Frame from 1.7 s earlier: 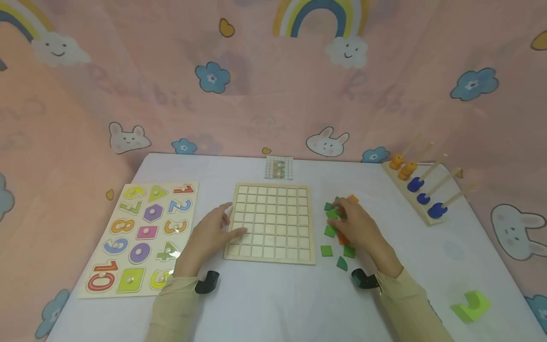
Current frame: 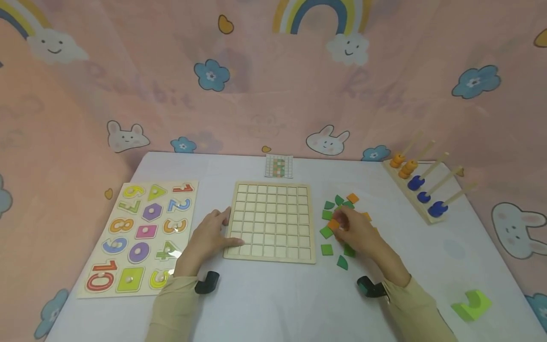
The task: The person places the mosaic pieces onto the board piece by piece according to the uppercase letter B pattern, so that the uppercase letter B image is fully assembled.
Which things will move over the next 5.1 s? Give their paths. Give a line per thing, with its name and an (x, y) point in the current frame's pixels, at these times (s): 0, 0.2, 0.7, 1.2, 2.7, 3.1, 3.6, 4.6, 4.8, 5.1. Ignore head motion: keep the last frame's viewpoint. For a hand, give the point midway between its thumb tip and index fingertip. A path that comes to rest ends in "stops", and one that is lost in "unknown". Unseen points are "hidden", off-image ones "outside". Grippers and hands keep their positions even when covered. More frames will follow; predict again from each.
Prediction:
orange square tile: (333, 224) (327, 216) (280, 206) (265, 198) stops
light green square tile: hidden hidden (341, 210) (341, 210) (341, 210) (341, 210) (341, 210) (329, 216) (325, 213) (310, 207)
right hand: (340, 223) (334, 215) (290, 205) (275, 195) (322, 203) (343, 208) (347, 210) (339, 216) (335, 211) (319, 206)

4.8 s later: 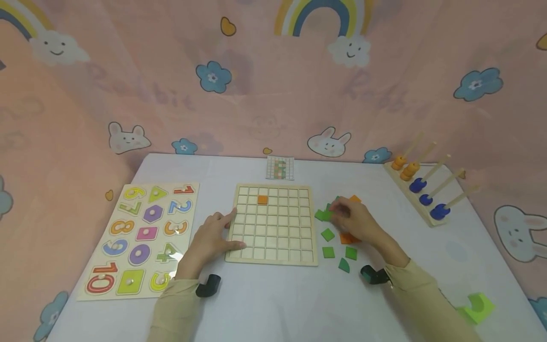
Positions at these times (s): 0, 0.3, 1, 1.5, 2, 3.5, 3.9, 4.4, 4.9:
light green square tile: (327, 216) (312, 210) (278, 202) (272, 200) stops
dark green quarter-circle tile: (328, 206) (328, 206) (328, 206) (328, 206) (328, 206) (328, 206) (331, 206) (318, 196) (297, 196)
right hand: (337, 213) (320, 208) (287, 199) (282, 198) (282, 198) (336, 206) (336, 206) (322, 198) (303, 195)

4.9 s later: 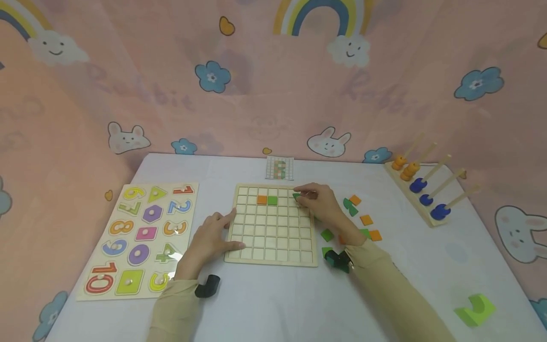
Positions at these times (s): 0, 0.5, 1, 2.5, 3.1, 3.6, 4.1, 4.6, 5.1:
dark green quarter-circle tile: (297, 196) (282, 200) stops
light green square tile: (320, 215) (320, 215) (320, 215) (320, 215) (320, 215) (318, 214) (302, 211) (275, 212) (261, 209)
right hand: (303, 195) (290, 199) (290, 198) (345, 205) (329, 214) (327, 214) (312, 207) (285, 210) (272, 208)

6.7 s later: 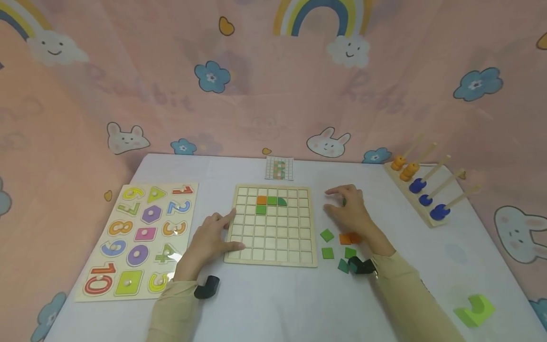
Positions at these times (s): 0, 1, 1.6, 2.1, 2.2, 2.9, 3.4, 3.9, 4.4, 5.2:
orange square tile: hidden (353, 201) (322, 199) (290, 209) (287, 210) (282, 211) stops
orange square tile: (366, 220) (366, 220) (366, 220) (366, 220) (366, 220) (366, 220) (366, 220) (368, 219) (370, 219) (322, 209)
right hand: (333, 200) (359, 199) (329, 198) (297, 207) (294, 208) (290, 210) (304, 215) (351, 211) (379, 220) (330, 206)

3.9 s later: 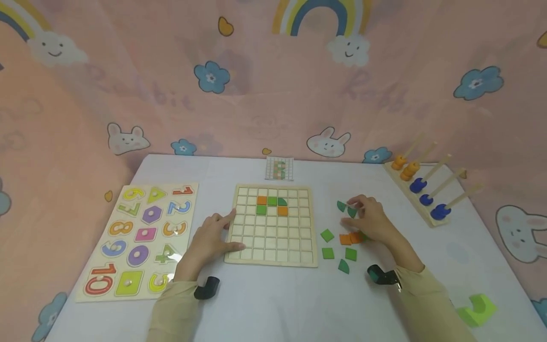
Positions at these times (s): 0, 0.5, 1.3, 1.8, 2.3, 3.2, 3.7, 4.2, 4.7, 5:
orange square tile: (368, 219) (370, 218) (322, 209) (285, 214) (265, 217) (261, 219) stops
light green square tile: (327, 236) (327, 236) (327, 236) (327, 236) (327, 236) (327, 236) (327, 236) (327, 236) (317, 223) (298, 219)
right hand: (351, 211) (379, 220) (331, 206) (296, 211) (275, 214) (285, 215) (319, 220) (332, 233) (322, 224) (303, 219)

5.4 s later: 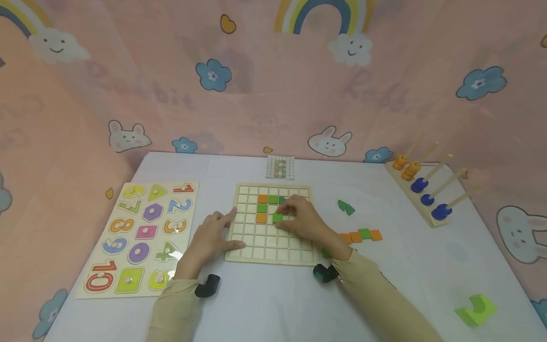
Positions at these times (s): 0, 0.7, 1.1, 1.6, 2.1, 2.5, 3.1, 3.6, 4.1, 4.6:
dark green quarter-circle tile: (342, 204) (342, 204) (342, 204) (342, 204) (342, 204) (342, 204) (318, 212) (293, 214) (282, 219) (282, 219)
right hand: (284, 219) (278, 220) (290, 218) (328, 212) (346, 203) (348, 205) (324, 211) (299, 212) (290, 217) (296, 213)

